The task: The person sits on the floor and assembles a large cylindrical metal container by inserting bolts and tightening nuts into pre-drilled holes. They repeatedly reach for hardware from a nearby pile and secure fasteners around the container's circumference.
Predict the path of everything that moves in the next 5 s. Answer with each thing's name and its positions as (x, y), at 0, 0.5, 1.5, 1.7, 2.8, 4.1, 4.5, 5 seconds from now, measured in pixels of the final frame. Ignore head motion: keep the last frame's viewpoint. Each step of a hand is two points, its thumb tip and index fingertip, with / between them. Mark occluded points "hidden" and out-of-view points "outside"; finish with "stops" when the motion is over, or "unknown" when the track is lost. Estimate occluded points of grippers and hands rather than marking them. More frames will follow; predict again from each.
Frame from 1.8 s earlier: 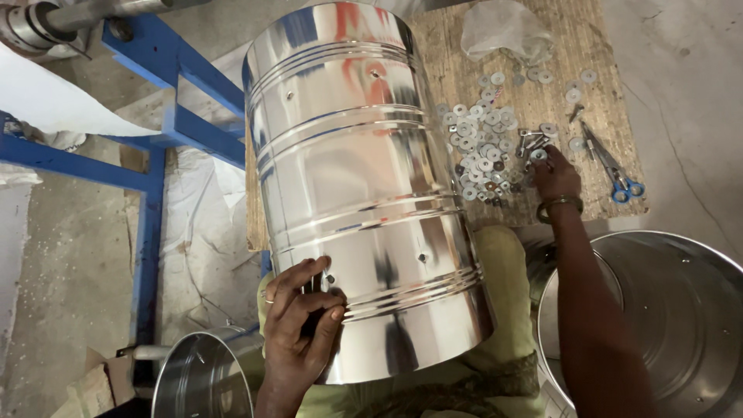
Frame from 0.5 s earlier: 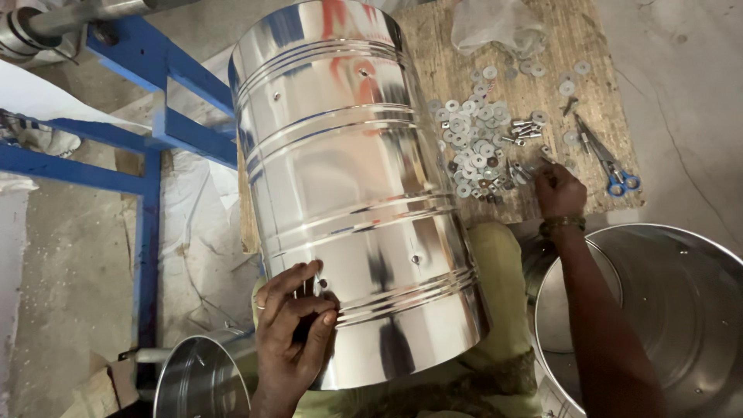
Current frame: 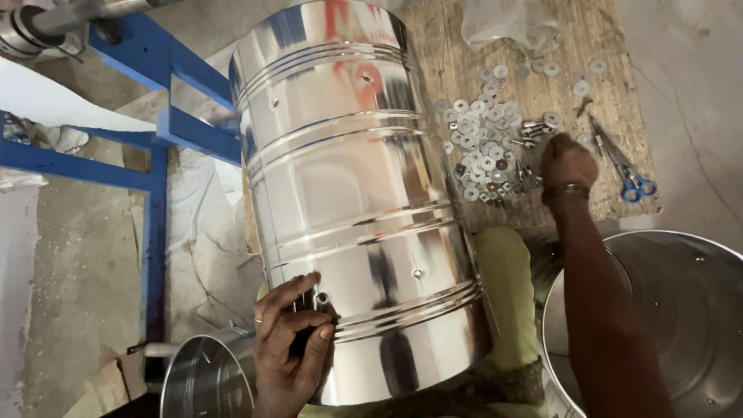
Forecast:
blue-handled scissors: (622, 166) (613, 159) (585, 160) (586, 159) (618, 129) (571, 141) stops
right hand: (554, 140)/(555, 148) (602, 173)/(609, 160) (602, 175)/(606, 176) (605, 174)/(611, 176) (621, 144)/(644, 153) (607, 173)/(619, 176) (502, 191)/(504, 171) (520, 147)/(527, 142)

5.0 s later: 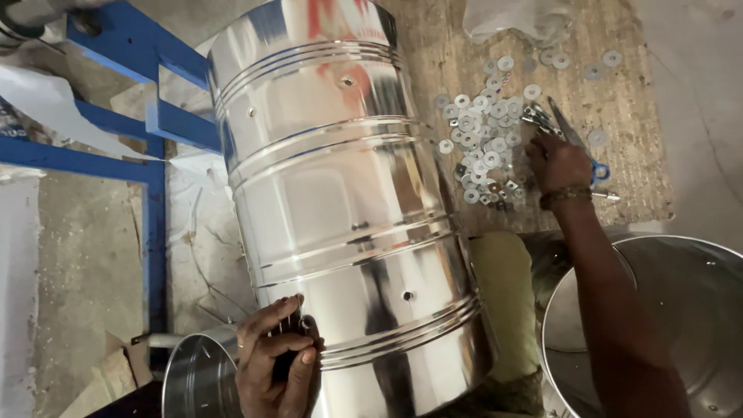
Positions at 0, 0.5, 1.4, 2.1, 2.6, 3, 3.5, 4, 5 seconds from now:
large shiny steel drum with drilled holes: (345, 211) (344, 211) (348, 214) (349, 216) (349, 213) (345, 215) (352, 217) (357, 215) (361, 217)
small metal washer: hidden hidden hidden hidden hidden (416, 286) (384, 334) hidden hidden
left hand: (316, 345)/(310, 343) (319, 347)/(311, 344) (324, 347)/(317, 347) (326, 337)/(320, 330) (325, 337)/(318, 333) (334, 343)/(324, 329) (344, 350)/(338, 341) (336, 345)/(329, 325) (324, 341)/(330, 315)
right hand: (529, 147)/(535, 141) (464, 149)/(464, 130) (484, 171)/(489, 156) (550, 198)/(544, 190) (505, 185)/(518, 177) (435, 295)/(432, 282) (382, 356)/(356, 321) (345, 403)/(329, 414) (345, 406)/(317, 410)

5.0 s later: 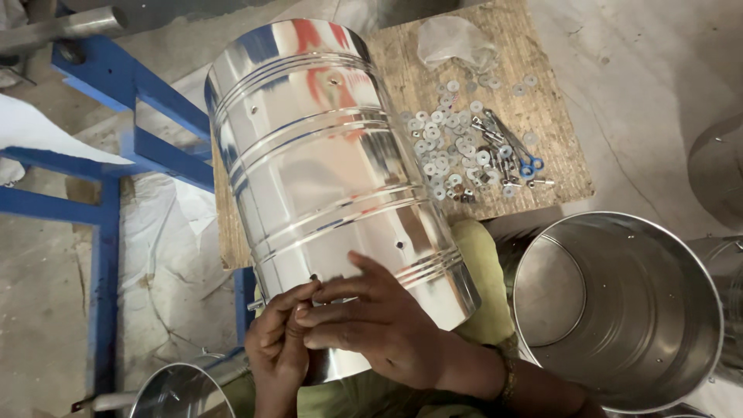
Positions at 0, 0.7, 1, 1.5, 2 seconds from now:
large shiny steel drum with drilled holes: (336, 195) (325, 193) (311, 201) (281, 215) (270, 229)
small metal washer: hidden hidden (319, 322) (324, 306) (333, 300)
left hand: (304, 309)/(309, 286) (324, 322)/(305, 281) (325, 318)/(285, 265) (320, 315)/(294, 269) (316, 317)/(295, 275)
right hand: (336, 336)/(312, 337) (327, 332)/(308, 327) (319, 330)/(284, 312) (331, 320)/(310, 287) (348, 309)/(334, 278)

